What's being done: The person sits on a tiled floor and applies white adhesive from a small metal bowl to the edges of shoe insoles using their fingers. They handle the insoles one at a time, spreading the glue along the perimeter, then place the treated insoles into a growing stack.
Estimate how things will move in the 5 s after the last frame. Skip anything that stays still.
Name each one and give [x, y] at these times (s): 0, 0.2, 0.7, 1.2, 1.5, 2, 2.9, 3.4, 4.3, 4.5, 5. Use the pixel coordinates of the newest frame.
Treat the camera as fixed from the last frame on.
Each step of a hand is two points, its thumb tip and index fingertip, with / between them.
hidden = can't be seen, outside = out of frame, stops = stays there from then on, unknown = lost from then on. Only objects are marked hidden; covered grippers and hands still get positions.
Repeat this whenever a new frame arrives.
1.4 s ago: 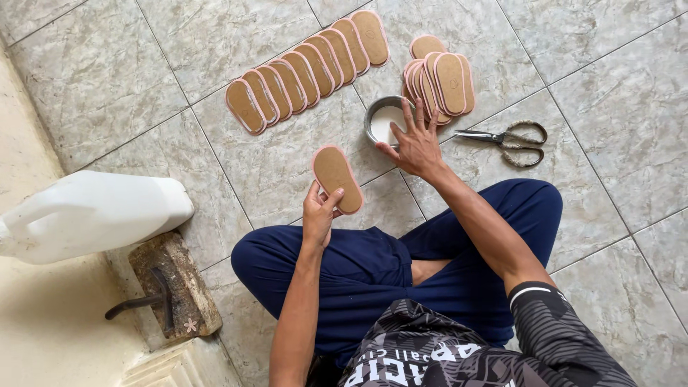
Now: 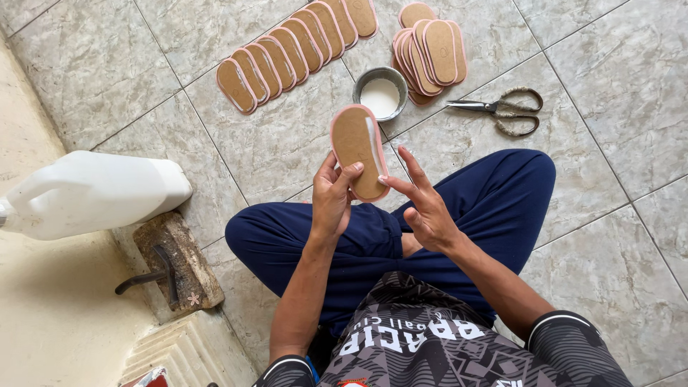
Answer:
brown insole with pink edging: [360, 153] [349, 150] [344, 155] [346, 166] [354, 189] [343, 174] [363, 176] [365, 180] [350, 150] [344, 148] [335, 150]
left hand: [357, 164]/[355, 145] [351, 161]/[339, 142] [350, 163]/[338, 147] [356, 170]/[343, 154] [351, 189]/[349, 172] [340, 167]/[340, 155] [362, 166]/[368, 148] [365, 169]/[370, 150] [342, 144]/[333, 127] [334, 140]/[322, 122] [325, 148]/[308, 134]
right hand: [409, 212]/[383, 179] [397, 216]/[379, 180] [400, 198]/[385, 162] [381, 163]/[409, 120] [369, 159]/[383, 113] [372, 122]/[385, 99] [422, 201]/[383, 175] [417, 182]/[385, 150] [401, 205]/[382, 166] [387, 215]/[375, 173] [386, 208]/[378, 168]

